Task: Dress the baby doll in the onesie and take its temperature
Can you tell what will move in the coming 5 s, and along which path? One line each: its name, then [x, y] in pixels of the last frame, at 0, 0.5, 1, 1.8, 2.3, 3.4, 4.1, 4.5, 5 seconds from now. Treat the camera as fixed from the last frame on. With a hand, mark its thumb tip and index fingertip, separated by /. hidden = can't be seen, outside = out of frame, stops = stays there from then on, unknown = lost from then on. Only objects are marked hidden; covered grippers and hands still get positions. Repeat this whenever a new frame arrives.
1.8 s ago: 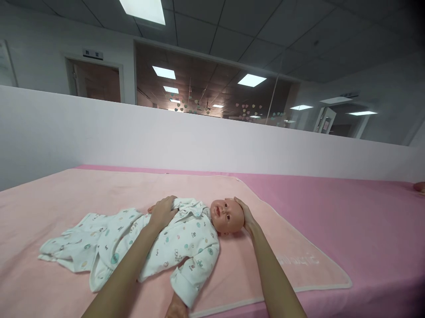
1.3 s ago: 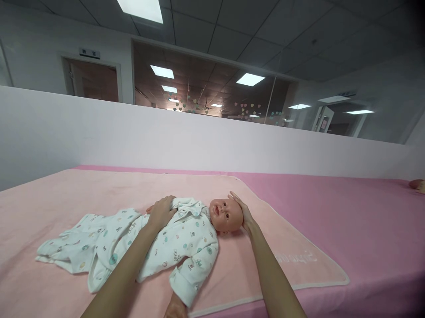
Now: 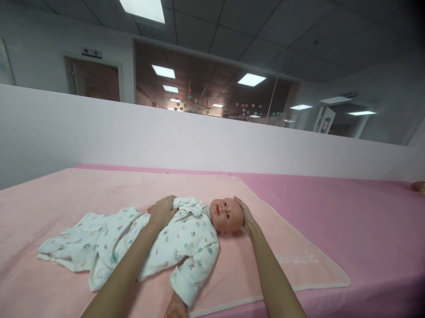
left hand: [175, 208]/[177, 200] [175, 208]/[177, 201] [175, 208]/[178, 200] [175, 208]/[177, 201] [182, 206]/[179, 196] [190, 200]/[196, 204] [194, 205]/[200, 206] [195, 206]/[201, 207] [191, 202]/[197, 205]
right hand: [234, 198]/[226, 200] [234, 197]/[237, 190] [233, 198]/[225, 202] [233, 198]/[225, 203] [232, 199]/[224, 202] [194, 211]/[192, 212] [193, 207]/[191, 209] [194, 208]/[191, 211] [203, 202]/[199, 202]

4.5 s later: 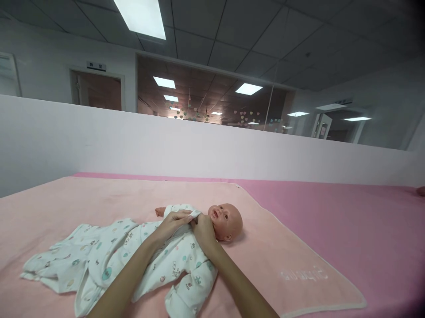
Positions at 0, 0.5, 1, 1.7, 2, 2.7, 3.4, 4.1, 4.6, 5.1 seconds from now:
glass thermometer with blue end: hidden hidden [187, 209] [188, 212] [188, 212] [184, 217] [181, 218] [217, 247] [252, 275] [252, 275]
left hand: [193, 217]/[200, 218] [189, 212]/[196, 215] [181, 206]/[186, 201] [175, 202]/[176, 211] [176, 204]/[174, 213] [178, 205]/[174, 218] [174, 201]/[172, 220] [204, 229]/[209, 220] [195, 224]/[203, 218] [195, 222]/[201, 217]
right hand: [192, 218]/[189, 221] [201, 212]/[197, 212] [208, 210]/[204, 210] [204, 211]/[200, 221] [205, 211]/[199, 220] [198, 215]/[196, 223] [199, 213]/[195, 224] unknown

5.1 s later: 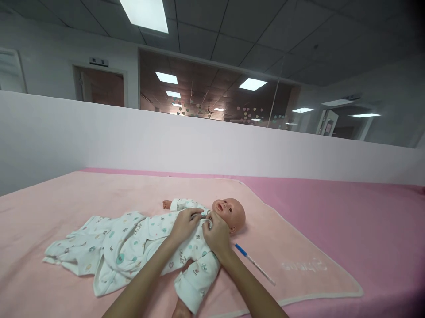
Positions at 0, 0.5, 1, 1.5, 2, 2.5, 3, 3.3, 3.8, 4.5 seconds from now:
left hand: [201, 216]/[206, 212] [201, 214]/[208, 210] [201, 218]/[207, 211] [201, 217]/[205, 206] [199, 218]/[205, 207] [199, 219]/[205, 209] [197, 214]/[200, 208] [190, 211]/[192, 211] [191, 214]/[194, 214] [189, 227]/[199, 217]
right hand: [210, 222]/[206, 222] [207, 218]/[200, 218] [208, 218]/[201, 216] [208, 219]/[202, 216] [206, 221]/[202, 217] [209, 220]/[205, 220] [207, 222]/[205, 221] [203, 223]/[199, 221] [195, 224]/[194, 223] [197, 222]/[197, 224]

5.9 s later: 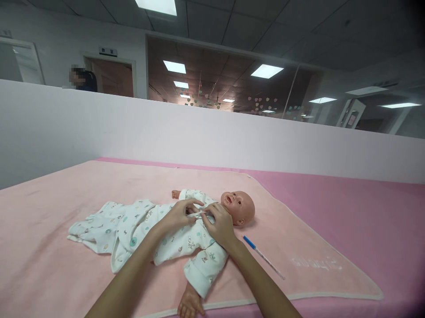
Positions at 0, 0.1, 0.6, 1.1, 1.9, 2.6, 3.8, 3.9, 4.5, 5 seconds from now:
left hand: [197, 219]/[204, 205] [197, 219]/[204, 205] [195, 219]/[203, 208] [196, 221]/[201, 214] [196, 225]/[197, 219] [198, 218]/[201, 207] [196, 213]/[198, 214] [195, 214]/[196, 215] [182, 233]/[184, 221] [182, 229]/[186, 217]
right hand: [205, 213]/[205, 214] [205, 214]/[205, 215] [205, 213]/[205, 215] [204, 213]/[206, 217] [203, 214]/[205, 218] [204, 212]/[207, 216] [201, 217]/[201, 212] [201, 217]/[201, 213] [189, 217]/[188, 217] [188, 214]/[191, 217]

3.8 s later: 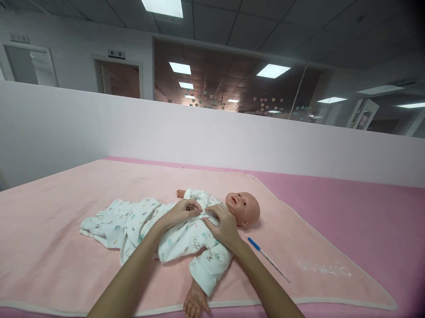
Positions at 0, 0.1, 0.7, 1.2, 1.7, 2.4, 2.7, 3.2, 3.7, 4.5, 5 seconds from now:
left hand: [201, 213]/[203, 214] [200, 214]/[201, 215] [188, 232]/[190, 220] [187, 228]/[191, 216] [186, 224]/[193, 211] [184, 226]/[193, 213] [186, 228]/[193, 213] [182, 225]/[193, 212] stops
right hand: [206, 217]/[206, 212] [206, 217]/[206, 213] [194, 217]/[193, 216] [194, 213]/[196, 217] [194, 214]/[196, 217] [192, 215]/[194, 218] [190, 216]/[194, 218] [191, 214]/[195, 217] stops

